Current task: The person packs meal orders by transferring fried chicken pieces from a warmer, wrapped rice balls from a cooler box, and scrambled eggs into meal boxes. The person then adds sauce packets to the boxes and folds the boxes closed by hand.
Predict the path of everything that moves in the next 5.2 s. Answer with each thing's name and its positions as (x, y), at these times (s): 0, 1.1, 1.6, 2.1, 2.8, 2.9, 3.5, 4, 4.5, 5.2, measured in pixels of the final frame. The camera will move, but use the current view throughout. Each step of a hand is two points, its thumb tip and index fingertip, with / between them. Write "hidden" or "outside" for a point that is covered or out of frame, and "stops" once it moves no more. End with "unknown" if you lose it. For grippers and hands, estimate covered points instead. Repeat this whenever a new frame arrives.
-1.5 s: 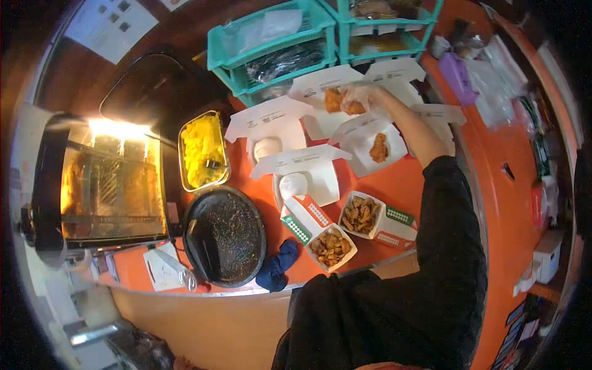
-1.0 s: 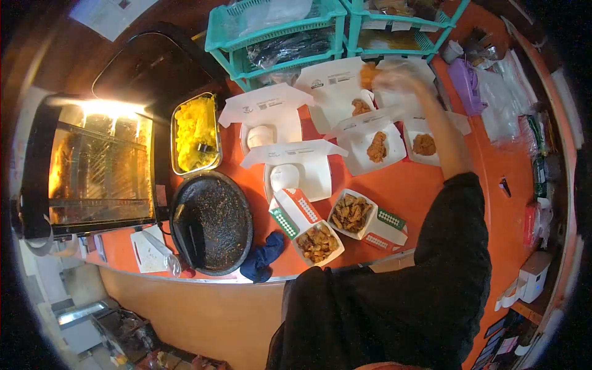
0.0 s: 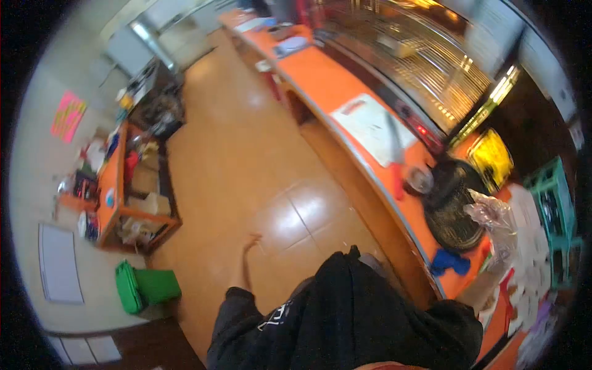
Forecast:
wrapped rice ball: hidden hidden hidden outside outside outside (307, 2) outside outside outside
left hand: (258, 235)/(261, 234) (188, 121)/(189, 125) (237, 15)/(240, 14) (254, 4)/(258, 5) outside outside outside outside stops
right hand: (478, 215)/(476, 203) (205, 43)/(207, 44) outside outside outside outside (303, 3)/(310, 5) outside outside outside

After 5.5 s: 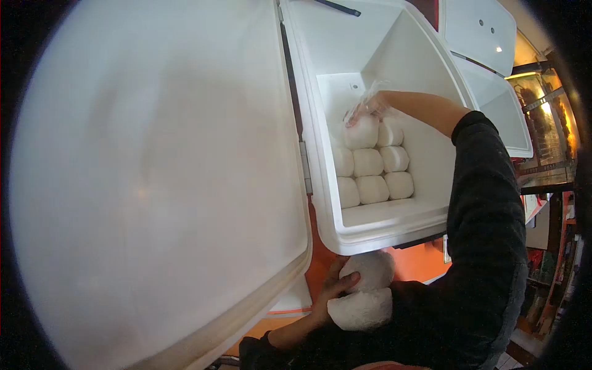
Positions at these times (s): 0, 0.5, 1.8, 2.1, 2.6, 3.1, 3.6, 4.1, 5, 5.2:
wrapped rice ball: (368, 271) (362, 268) (367, 306) (416, 307) (506, 315) (546, 283) (566, 245) (570, 203) (569, 174) (569, 173)
wrapped rice ball: (360, 309) (354, 297) (361, 338) (402, 337) (495, 327) (541, 287) (564, 247) (569, 209) (571, 181) (571, 179)
wrapped rice ball: (361, 132) (359, 140) (349, 145) (439, 117) (542, 302) (544, 285) (560, 251) (569, 180) (557, 155) (555, 157)
wrapped rice ball: hidden hidden (342, 167) (376, 130) (531, 284) (541, 272) (558, 242) (564, 171) (553, 154) (553, 154)
left hand: (357, 274)/(355, 254) (346, 266)/(351, 250) (358, 316)/(358, 289) (411, 314)/(406, 289) (509, 312)/(504, 310) (549, 281)/(545, 278) (568, 243)/(565, 244) (571, 202)/(568, 201) (570, 173)/(567, 172) (570, 172)/(567, 170)
right hand: (350, 123)/(346, 127) (362, 139)/(350, 143) (349, 122)/(336, 132) (474, 97)/(430, 91) (541, 314)/(551, 292) (547, 283)/(550, 281) (564, 249)/(563, 248) (571, 181)/(570, 176) (558, 154)/(557, 151) (556, 153)/(555, 151)

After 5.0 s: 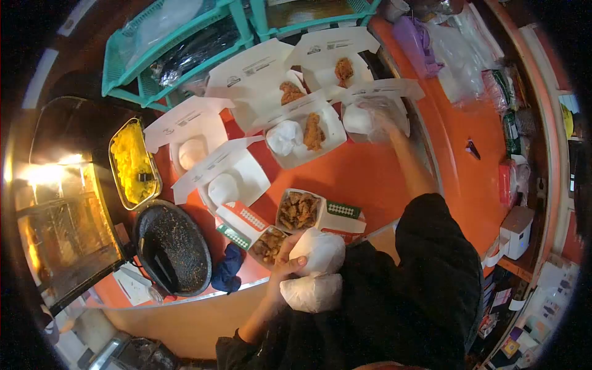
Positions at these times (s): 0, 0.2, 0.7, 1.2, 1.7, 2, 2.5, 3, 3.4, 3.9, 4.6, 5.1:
wrapped rice ball: (319, 252) (344, 235) (357, 225) (343, 241) (316, 249) (300, 250) (289, 249) (247, 156) (242, 83) (261, 117) (251, 109) (251, 109)
wrapped rice ball: (311, 292) (338, 276) (353, 268) (343, 282) (319, 285) (306, 286) (294, 283) (279, 177) (332, 59) (320, 84) (320, 84) hidden
left hand: (305, 259)/(308, 234) (334, 240)/(329, 217) (350, 230)/(342, 209) (335, 248)/(328, 223) (298, 258)/(300, 237) (283, 260)/(286, 240) (269, 260)/(275, 240) (233, 166)/(240, 150) (237, 63)/(241, 65) (266, 109)/(262, 101) (238, 139)/(236, 116) (144, 355)/(128, 349)
right hand: (366, 111)/(365, 100) (366, 109)/(366, 100) (380, 111)/(378, 100) (387, 109)/(389, 106) (289, 135)/(290, 132) (287, 151)/(287, 146) (271, 146)/(272, 141) (324, 171)/(312, 170) (335, 61)/(333, 62) (326, 70)/(326, 68) (345, 81)/(347, 75) (325, 76)/(325, 68)

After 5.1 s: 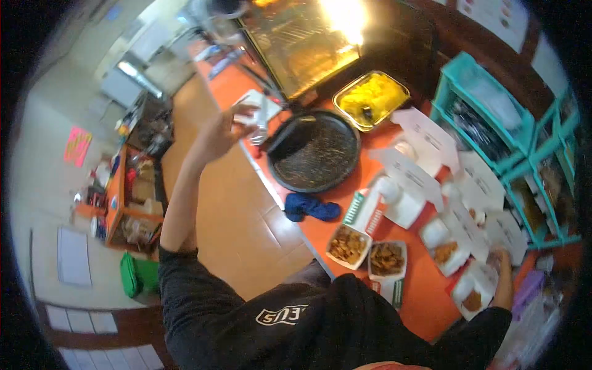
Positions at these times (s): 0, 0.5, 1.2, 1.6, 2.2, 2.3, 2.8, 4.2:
paper order receipt: hidden (212, 19) (295, 182) (292, 205) (275, 132) (262, 133) (287, 154) (449, 333)
left hand: (255, 125)/(255, 105) (198, 23)/(203, 23) (289, 193)/(295, 184) (305, 197)/(305, 193) (260, 135)/(268, 123) (245, 132)/(250, 119) (273, 160)/(280, 134) (490, 302)/(516, 274)
right hand: (487, 240)/(492, 237) (473, 252)/(477, 248) (309, 199)/(305, 192) (307, 231)/(308, 220) (338, 175)/(340, 171) (340, 158)/(341, 157) (402, 266)/(408, 268) (421, 353)/(437, 353)

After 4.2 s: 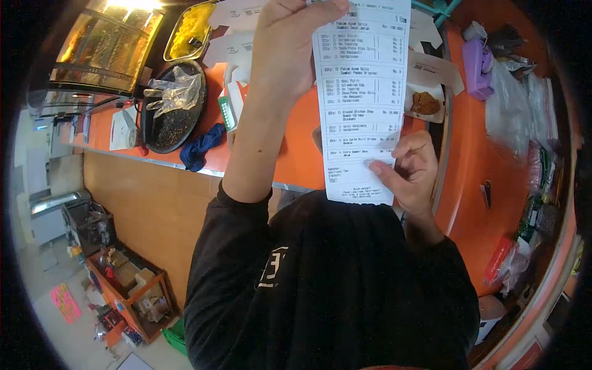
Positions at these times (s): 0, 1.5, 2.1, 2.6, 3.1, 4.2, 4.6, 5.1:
paper order receipt: (362, 100) (340, 81) (336, 77) (306, 51) (306, 42) (105, 153) (98, 137) (104, 142)
left hand: (346, 6)/outside outside outside (219, 56)/(336, 16) (211, 60)/(339, 13) (97, 177)/(110, 143) (91, 158)/(103, 129) (96, 156)/(109, 133)
right hand: (375, 167)/(396, 149) (368, 152)/(359, 130) (368, 146)/(357, 125) (404, 77)/(409, 64) (416, 57)/(415, 50) (192, 44)/(195, 45) (186, 48)/(188, 47) (193, 49)/(194, 48)

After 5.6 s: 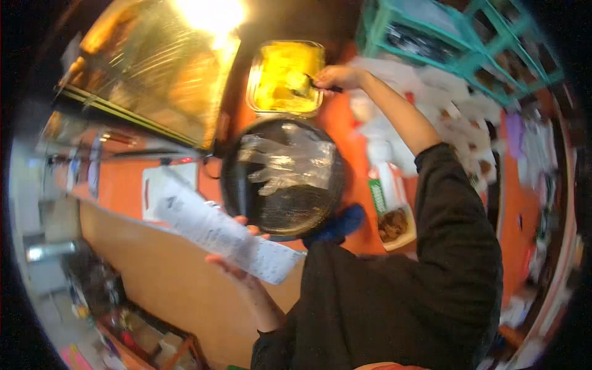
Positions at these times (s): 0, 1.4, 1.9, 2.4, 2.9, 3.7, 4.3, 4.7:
paper order receipt: (225, 231) (277, 218) (223, 251) (221, 241) (227, 223) (319, 159) (292, 153) (306, 173)
black serving spoon: (313, 85) (360, 98) (271, 99) (291, 97) (316, 85) (347, 82) (370, 81) (279, 104)
scoop of scrambled egg: (299, 83) (450, 166) stops
scoop of scrambled egg: hidden hidden hidden (282, 103) (312, 74) hidden hidden hidden
left hand: (211, 265)/(220, 214) (251, 249)/(261, 190) (213, 271)/(220, 233) (207, 258)/(218, 225) (211, 247)/(221, 206) (312, 167)/(310, 145) (286, 169)/(281, 142) (298, 190)/(288, 153)
right hand: (318, 86)/(321, 92) (390, 121)/(387, 116) (280, 110)/(284, 108) (295, 101)/(297, 102) (334, 80)/(334, 87) (457, 114)/(457, 117) (404, 86)/(404, 90) (370, 55)/(373, 53)

